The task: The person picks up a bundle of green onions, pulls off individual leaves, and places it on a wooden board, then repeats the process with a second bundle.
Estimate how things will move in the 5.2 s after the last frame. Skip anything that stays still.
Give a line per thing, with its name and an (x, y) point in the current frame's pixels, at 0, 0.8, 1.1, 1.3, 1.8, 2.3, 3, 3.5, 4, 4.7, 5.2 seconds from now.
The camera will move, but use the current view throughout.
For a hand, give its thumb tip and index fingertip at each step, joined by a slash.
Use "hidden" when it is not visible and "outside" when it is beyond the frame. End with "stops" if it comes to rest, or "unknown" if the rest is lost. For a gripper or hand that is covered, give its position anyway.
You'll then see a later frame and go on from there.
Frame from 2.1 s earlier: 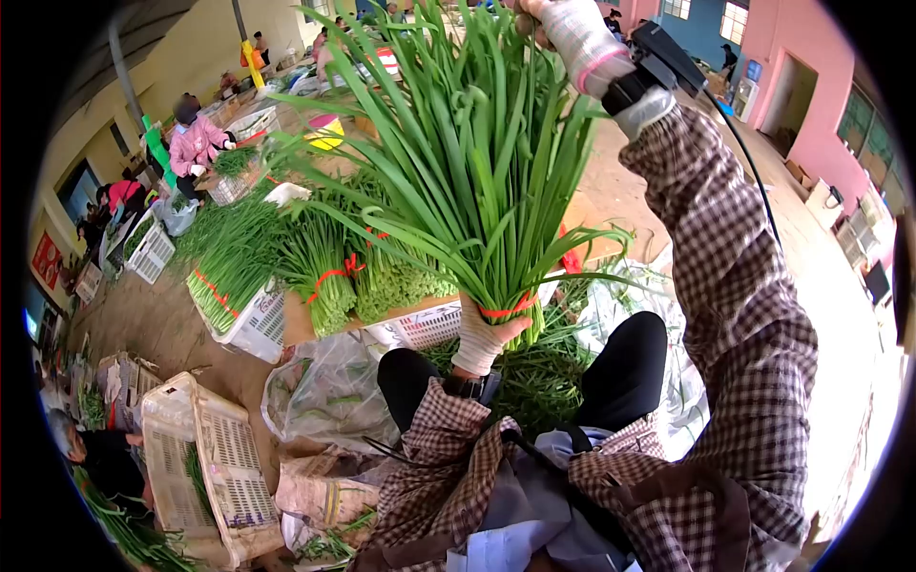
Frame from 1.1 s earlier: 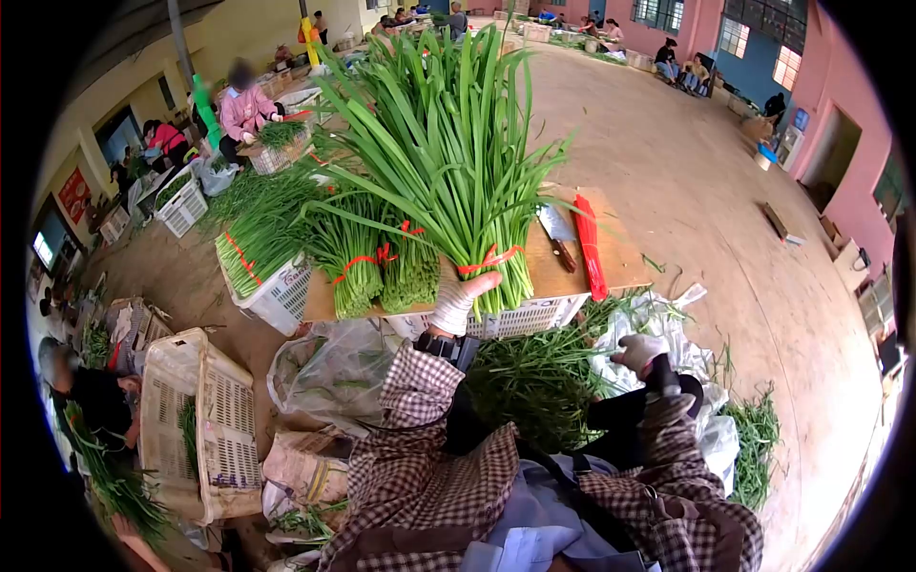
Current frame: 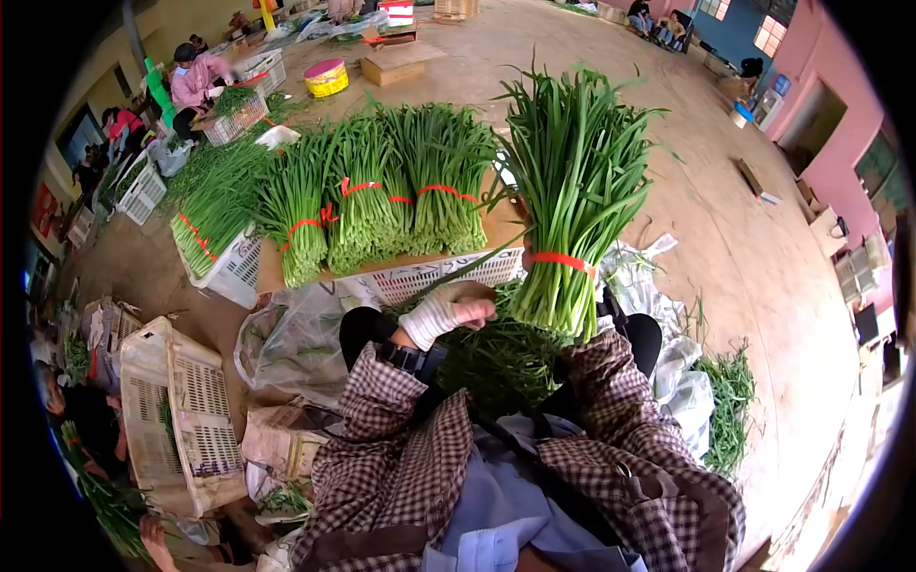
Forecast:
green onion bundle tied with red band: (570, 200) (545, 232) (505, 214) (480, 207) (497, 218) (502, 220) (508, 220) (489, 203) (500, 192) (490, 213) (460, 183)
left hand: (485, 299)/(492, 288) (510, 314)/(519, 275) (512, 301)/(518, 278) (502, 291)/(495, 265) (507, 308)/(495, 277) (509, 312)/(492, 275) (506, 305)/(473, 260) (498, 297)/(460, 258) (491, 304)/(463, 262) (455, 284)/(467, 262) (488, 275)/(454, 240)
right hand: (575, 239)/(539, 225) (555, 272)/(523, 271) (543, 263)/(517, 258) (563, 263)/(562, 259) (550, 203)/(552, 184) (578, 187)/(574, 202) (567, 110)/(553, 118) (530, 287)/(523, 263) (396, 220)/(412, 235) (407, 197)/(409, 216) (554, 340)/(556, 296)

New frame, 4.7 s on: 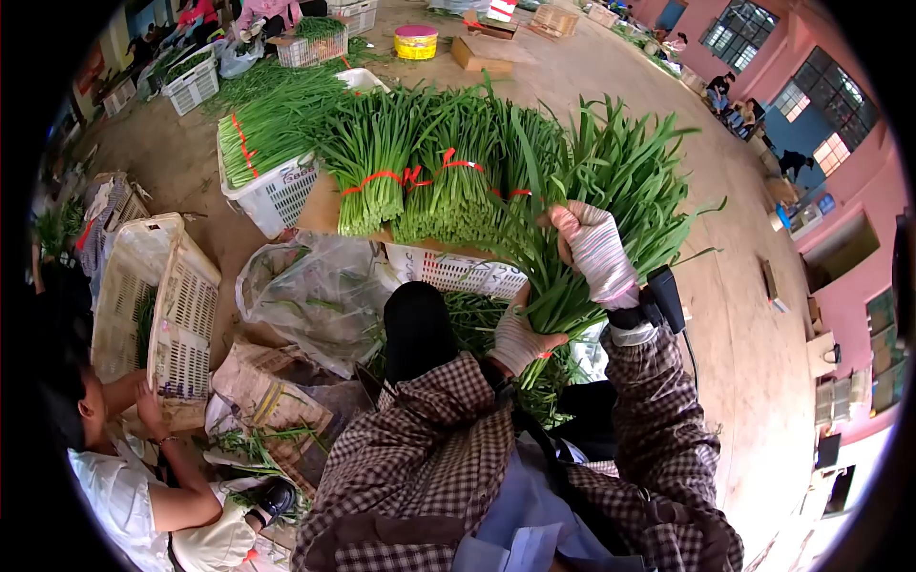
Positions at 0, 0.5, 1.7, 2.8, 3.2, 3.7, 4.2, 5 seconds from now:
green onion bundle tied with red band: (590, 243) (574, 205) (579, 232) (567, 235) (576, 256) stops
left hand: (537, 297)/(546, 279) (571, 299)/(546, 255) (534, 268)/(529, 256) (531, 287)/(523, 275) stops
right hand: (556, 205)/(542, 222) (605, 376)/(614, 337) (587, 286)/(604, 265) (642, 305)/(647, 293) (654, 239)/(653, 227) (635, 234)/(641, 227) (634, 236)/(629, 231) (627, 242)/(628, 230)

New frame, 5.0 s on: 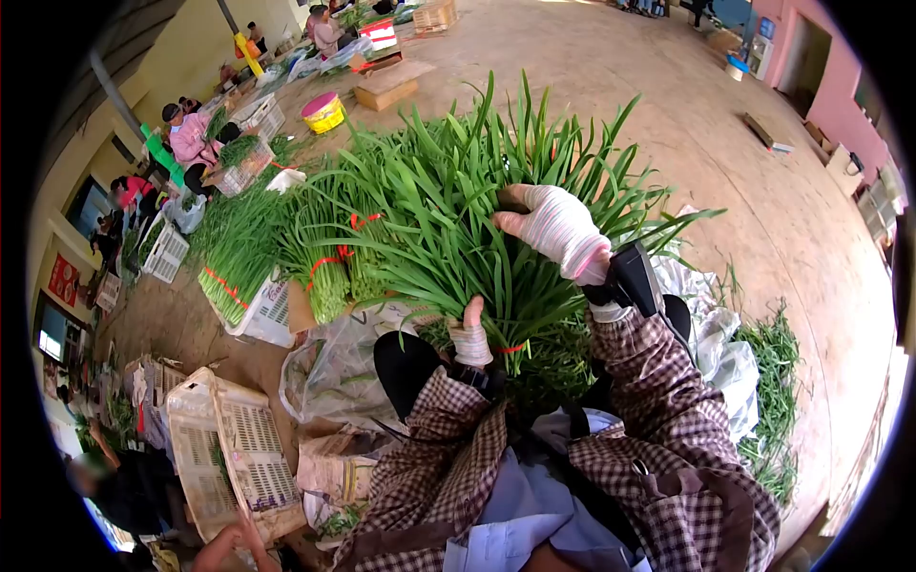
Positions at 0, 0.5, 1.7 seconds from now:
green onion bundle tied with red band: (498, 240) (496, 235) (533, 215)
left hand: (474, 295)/(460, 281) (474, 292)/(459, 281) (497, 259)/(500, 252)
right hand: (504, 210)/(506, 196) (502, 201)/(500, 191) (595, 216)/(595, 210)

